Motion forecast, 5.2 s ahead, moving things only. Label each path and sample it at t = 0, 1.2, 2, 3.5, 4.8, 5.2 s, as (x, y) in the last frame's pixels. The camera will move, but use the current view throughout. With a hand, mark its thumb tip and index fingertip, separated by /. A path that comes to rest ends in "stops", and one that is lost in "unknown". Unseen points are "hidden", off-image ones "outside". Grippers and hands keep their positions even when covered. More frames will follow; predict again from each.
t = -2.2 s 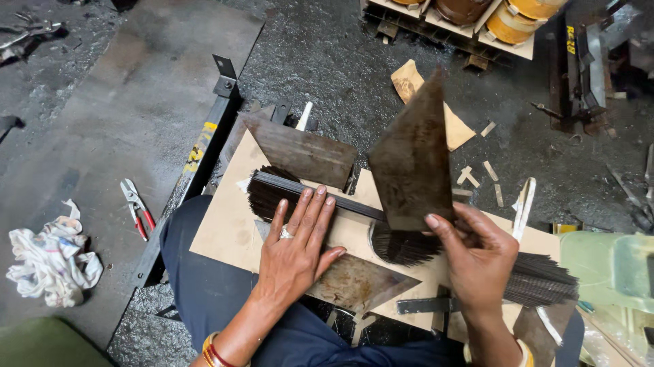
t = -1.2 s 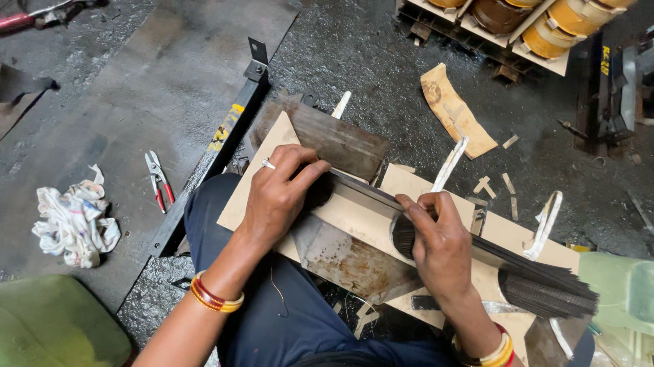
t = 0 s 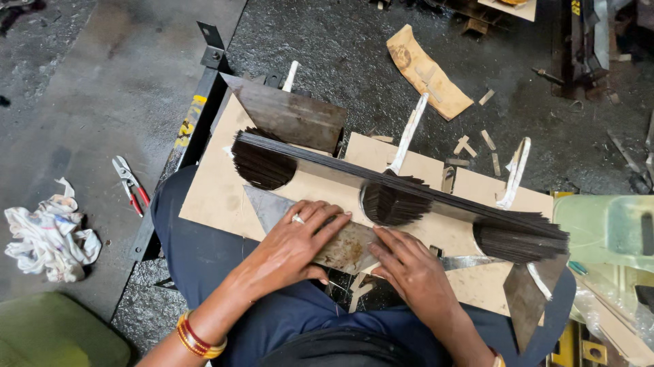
knife with dark wrapped handle: (458, 263) (455, 255) (428, 269) (488, 185) (474, 186) (473, 178)
long rusty trapezoid steel sheet: (332, 240) (335, 234) (456, 90) (348, 58) (347, 64) (348, 64)
left hand: (326, 280)/(349, 213) (355, 264)/(388, 246) (376, 154)/(370, 139) (332, 129)/(325, 105) (329, 138)/(322, 115) (329, 139)/(322, 116)
right hand: (374, 272)/(374, 246) (424, 279)/(418, 252) (457, 270)/(450, 259) (457, 182)/(473, 164) (447, 176)/(457, 166) (444, 174)/(451, 162)

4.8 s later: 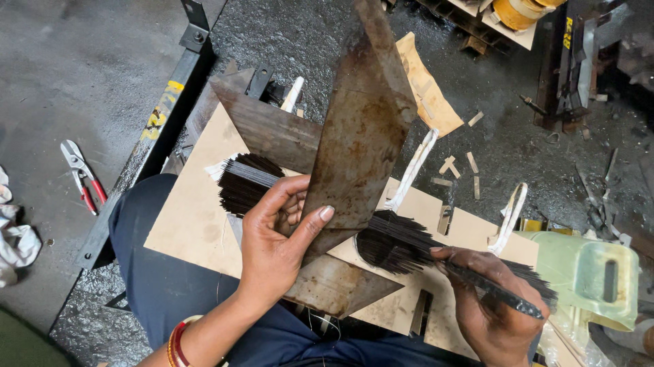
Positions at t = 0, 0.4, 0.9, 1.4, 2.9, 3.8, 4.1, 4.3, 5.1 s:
knife with dark wrapped handle: (480, 282) (480, 275) (471, 294) (490, 311) outside outside outside outside outside
long rusty trapezoid steel sheet: (360, 133) (362, 134) (476, 139) (589, 266) (540, 311) (520, 304) stops
left hand: (328, 211)/(323, 182) (327, 213)/(322, 183) (399, 220)/(402, 188) (471, 264)/(495, 248) (450, 285)/(489, 281) (456, 289)/(495, 284) stops
right hand: (452, 266)/(466, 260) (450, 263)/(460, 255) (447, 275)/(462, 270) (455, 282)/(469, 282) outside (599, 359)/outside outside outside outside

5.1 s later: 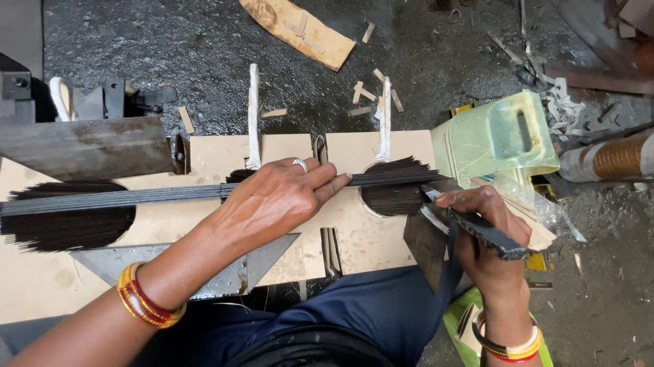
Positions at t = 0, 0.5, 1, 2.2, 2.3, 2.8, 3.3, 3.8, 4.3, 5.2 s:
knife with dark wrapped handle: (474, 223) (572, 280) (376, 253) (352, 248) stops
long rusty trapezoid steel sheet: (373, 178) (373, 177) (339, 185) (333, 177) (330, 179) (331, 180) (350, 171) (339, 170) (335, 169) (347, 168)
left hand: (312, 194)/(343, 171) (307, 196)/(340, 169) (327, 211)/(342, 175) (300, 202)/(308, 182) (295, 201)/(306, 183) (288, 202)/(300, 185) (313, 188)/(310, 186) (282, 206)/(280, 181) (257, 190)/(254, 176) (255, 233)/(260, 207)
right hand: (462, 204)/(464, 207) (503, 242)/(513, 243) (393, 256)/(385, 228) (419, 174)/(428, 173) (416, 175)/(425, 175) (407, 179)/(421, 177) (424, 169)/(433, 173) (422, 168)/(434, 172) (414, 172)/(426, 173) (417, 171)/(429, 173)

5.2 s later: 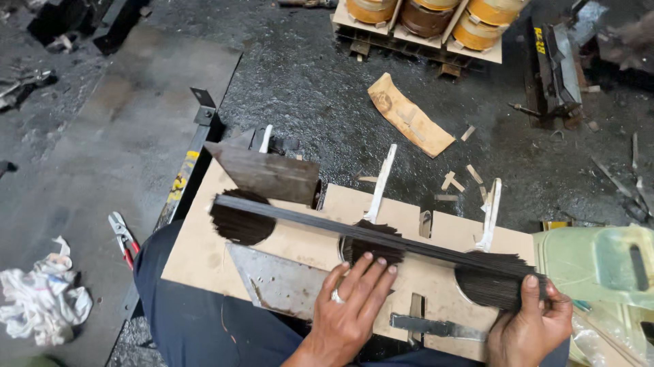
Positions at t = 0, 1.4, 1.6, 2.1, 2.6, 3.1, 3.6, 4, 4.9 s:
short dark angled steel sheet: hidden outside (431, 360) (533, 284) (528, 285) (527, 283) (519, 283) (504, 279) (485, 273)
left hand: (373, 290)/(386, 269) outside/(370, 338) outside/(432, 316) (429, 325)/(430, 263) (426, 322)/(431, 265) (427, 319)/(432, 266) (426, 317)/(433, 267) (426, 315)/(431, 267) (417, 280)/(427, 260)
right hand: (528, 282)/(543, 288) outside/(389, 317) (455, 357)/(453, 327) (615, 314)/(588, 284) (616, 315)/(581, 281) (621, 313)/(584, 280) (620, 316)/(573, 276) (592, 313)/(553, 275) (496, 288)/(483, 266)

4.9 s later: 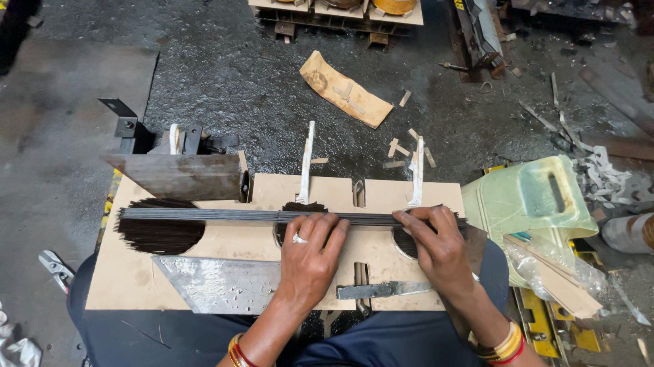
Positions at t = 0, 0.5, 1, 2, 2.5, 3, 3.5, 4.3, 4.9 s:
knife with dark wrapped handle: (388, 290) (388, 290) (388, 290) (388, 290) (379, 295) (444, 285) (377, 241) (336, 246) (329, 256)
long oily trapezoid steel sheet: (245, 285) (245, 285) (245, 285) (253, 287) (215, 290) (156, 283) (131, 279) (232, 236) (237, 226)
left hand: (339, 239)/(343, 217) (343, 241)/(346, 220) (296, 283)/(292, 238) (242, 336)/(250, 264) (208, 311)/(229, 275) (154, 284)/(164, 246) (130, 258)/(129, 232) (211, 219)/(230, 185) (240, 214)/(263, 177)
right hand: (417, 231)/(399, 213) (414, 237)/(402, 222) (380, 272)/(370, 257) (320, 286)/(308, 266) (371, 309)/(369, 278) (407, 281)/(403, 265) (361, 235)/(373, 224) (339, 262)/(331, 247) (331, 272)/(332, 265)

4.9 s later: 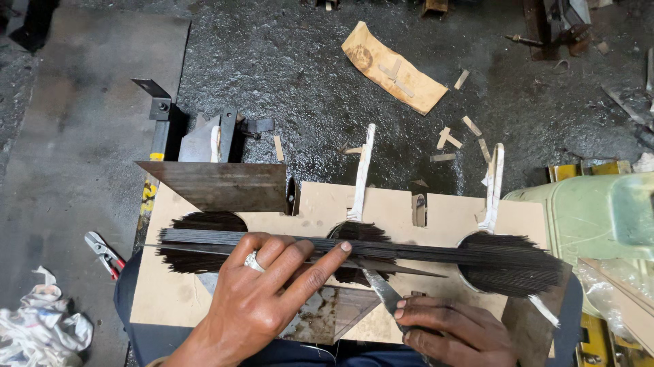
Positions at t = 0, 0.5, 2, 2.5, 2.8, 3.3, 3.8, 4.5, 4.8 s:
knife with dark wrapped handle: (399, 309) (491, 310) (381, 317) (477, 280) (468, 274) (463, 267) (400, 301) (393, 308) (395, 305)
long oily trapezoid steel sheet: (291, 259) (297, 248) (305, 234) (304, 240) (310, 236) (306, 232) (306, 229) (302, 227) (306, 231)
left hand: (310, 280)/(341, 240) (306, 270)/(332, 228) (316, 266)/(330, 216) (315, 270)/(329, 220) (314, 267)/(330, 219) (316, 265)/(330, 217) (315, 262)/(330, 215) stops
right hand: (408, 339)/(408, 331) (474, 296)/(484, 293) (394, 347)/(388, 329) (466, 285)/(474, 280) (450, 274)/(459, 267) (442, 267)/(447, 259) (415, 324)/(410, 314) (409, 342)/(403, 315) (415, 334)/(410, 315)

